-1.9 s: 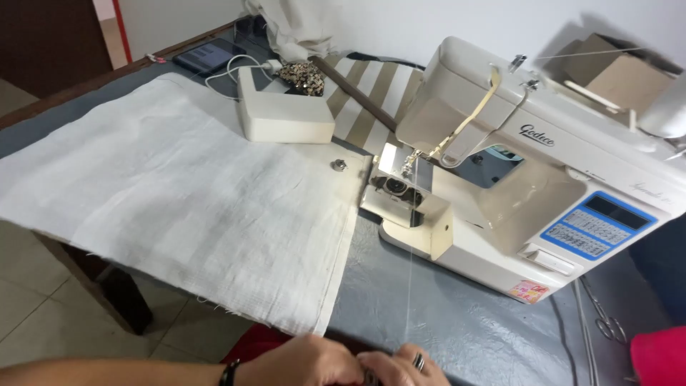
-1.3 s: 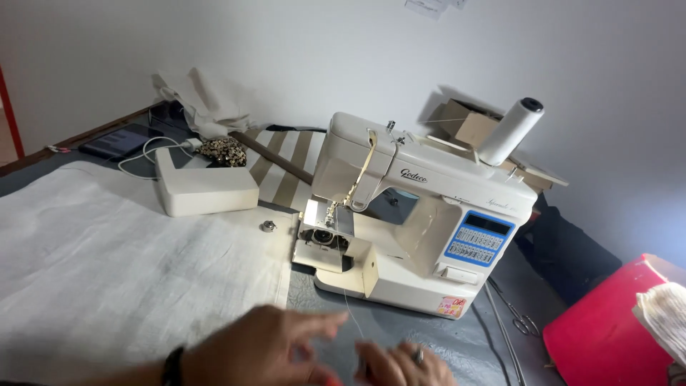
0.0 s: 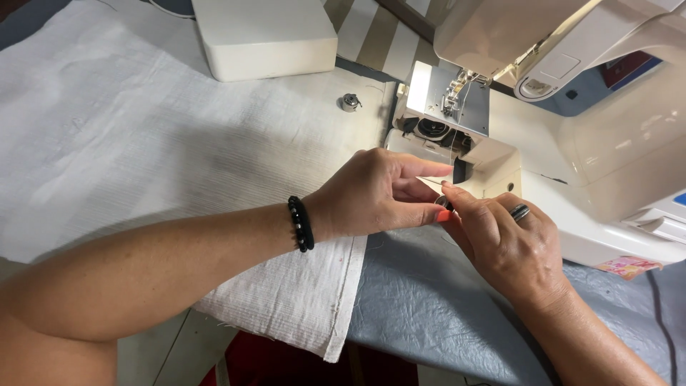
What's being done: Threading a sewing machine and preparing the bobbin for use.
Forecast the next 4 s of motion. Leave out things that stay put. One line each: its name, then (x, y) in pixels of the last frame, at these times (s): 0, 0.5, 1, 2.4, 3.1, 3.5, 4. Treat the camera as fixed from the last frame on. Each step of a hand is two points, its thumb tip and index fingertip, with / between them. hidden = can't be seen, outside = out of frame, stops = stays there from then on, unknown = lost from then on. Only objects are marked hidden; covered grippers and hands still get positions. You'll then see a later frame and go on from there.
small metal bobbin with black thread: (445, 204) (447, 180) (455, 201) (457, 206) (464, 202) stops
white thread strand: (453, 150) (447, 217) (448, 219) (456, 188) (454, 184) (465, 193) (461, 189)
left hand: (441, 223)/(454, 168) (441, 196)/(460, 168) (446, 246)/(474, 190) (451, 217)/(474, 178) (456, 214)/(450, 182) (456, 220)/(473, 191) (456, 213)/(469, 190)
right hand: (442, 207)/(453, 185) (489, 264)/(494, 167) (518, 241)/(499, 163) (483, 197)/(509, 193) (483, 196)/(487, 184) (490, 195)/(491, 190) (482, 198)/(487, 187)

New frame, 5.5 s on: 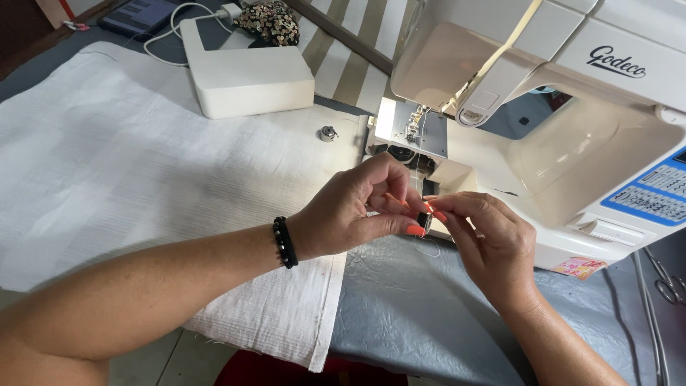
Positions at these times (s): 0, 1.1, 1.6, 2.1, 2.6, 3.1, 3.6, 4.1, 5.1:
small metal bobbin with black thread: (424, 221) (425, 217) (422, 212) (421, 214) (423, 211) (421, 205) (416, 212) (428, 235) (424, 222)
left hand: (418, 227)/(405, 199) (416, 218)/(423, 205) (418, 218)/(426, 194) (415, 225)/(424, 198) (418, 225)/(427, 192) (417, 216)/(396, 186) (415, 216)/(387, 191) (426, 241)/(398, 214) (418, 231)/(426, 208)
right hand: (436, 212)/(434, 205) (430, 221)/(430, 199) (432, 218)/(433, 197) (445, 216)/(427, 208) (439, 221)/(441, 203) (412, 235)/(413, 225) (434, 227)/(431, 216) (443, 210)/(447, 202) (431, 222)/(432, 217)

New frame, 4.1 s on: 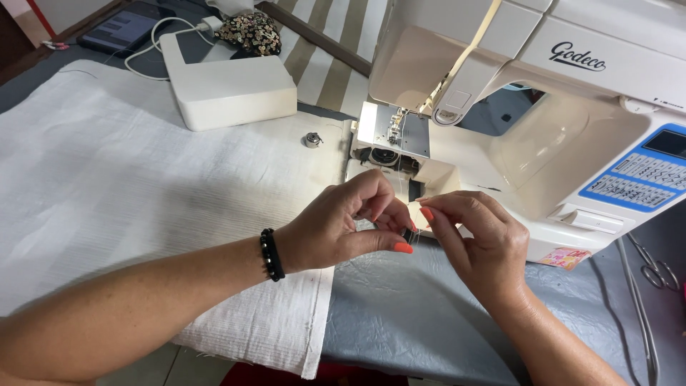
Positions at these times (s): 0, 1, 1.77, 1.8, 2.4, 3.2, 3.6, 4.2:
small metal bobbin with black thread: (409, 236) (405, 223) (401, 221) (402, 221) (411, 230) (399, 211) (403, 218) (406, 227)
white thread strand: (407, 204) (399, 190) stops
left hand: (408, 241)/(379, 217) (400, 232)/(406, 209) (397, 228)/(398, 211) (398, 229)/(400, 212) (402, 237)/(408, 222) (396, 214)/(396, 201) (400, 224)/(404, 209) (404, 237)/(411, 201)
right hand: (425, 210)/(428, 202) (414, 223)/(415, 217) (413, 239)/(412, 227) (414, 237)/(412, 226) (419, 219)/(418, 209) (404, 238)/(402, 227) (415, 231)/(414, 220) (418, 219)/(420, 210)

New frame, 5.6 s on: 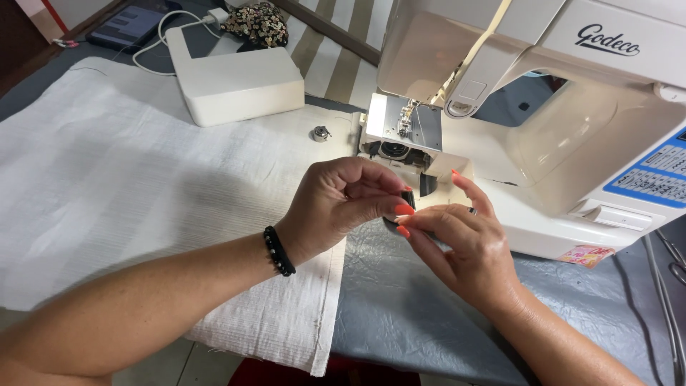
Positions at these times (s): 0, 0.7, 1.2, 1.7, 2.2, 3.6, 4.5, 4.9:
small metal bobbin with black thread: (408, 199) (418, 214) (408, 197) (407, 207) (417, 213) (405, 204) (405, 223) (406, 231)
white thread strand: (417, 188) (426, 182) (417, 171) (423, 176) (417, 172) (407, 174) (415, 182) (411, 187)
left hand: (403, 209)/(403, 188) (408, 223)/(414, 207) (401, 204)/(400, 190) (404, 215)/(401, 200) (405, 215)/(404, 191) (406, 221)/(408, 196) (398, 236)/(414, 210) (403, 243)/(403, 227)
right hand: (404, 226)/(408, 221) (437, 204)/(438, 205) (403, 226)/(401, 214) (424, 210)/(421, 208) (429, 225)/(430, 195) (412, 229)/(427, 198) (404, 234)/(408, 224) (405, 237)/(413, 216)

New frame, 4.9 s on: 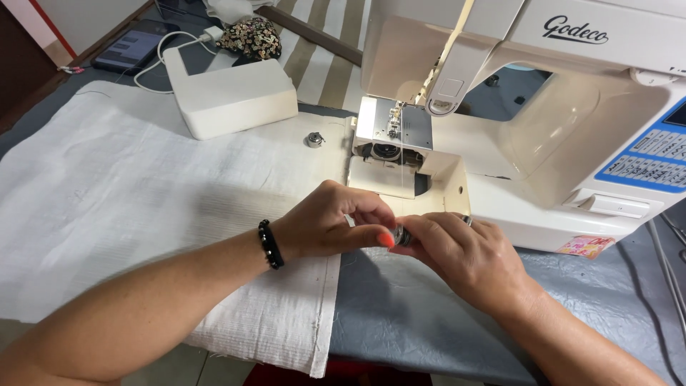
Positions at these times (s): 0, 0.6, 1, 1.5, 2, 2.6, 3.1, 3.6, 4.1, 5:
small metal bobbin with black thread: (400, 235) (408, 221) (433, 218) outside outside outside outside outside hidden hidden
white thread strand: (403, 191) (403, 185) (413, 185) (401, 238) hidden hidden hidden hidden hidden hidden
left hand: (396, 247)/(397, 231) (413, 227)/(418, 224) (402, 171)/(419, 155) (390, 305)/(370, 320) outside outside outside outside outside outside
right hand: (400, 241)/(407, 219) (399, 235)/(414, 209) (425, 227)/(430, 205) outside/(446, 368) outside outside outside outside outside outside

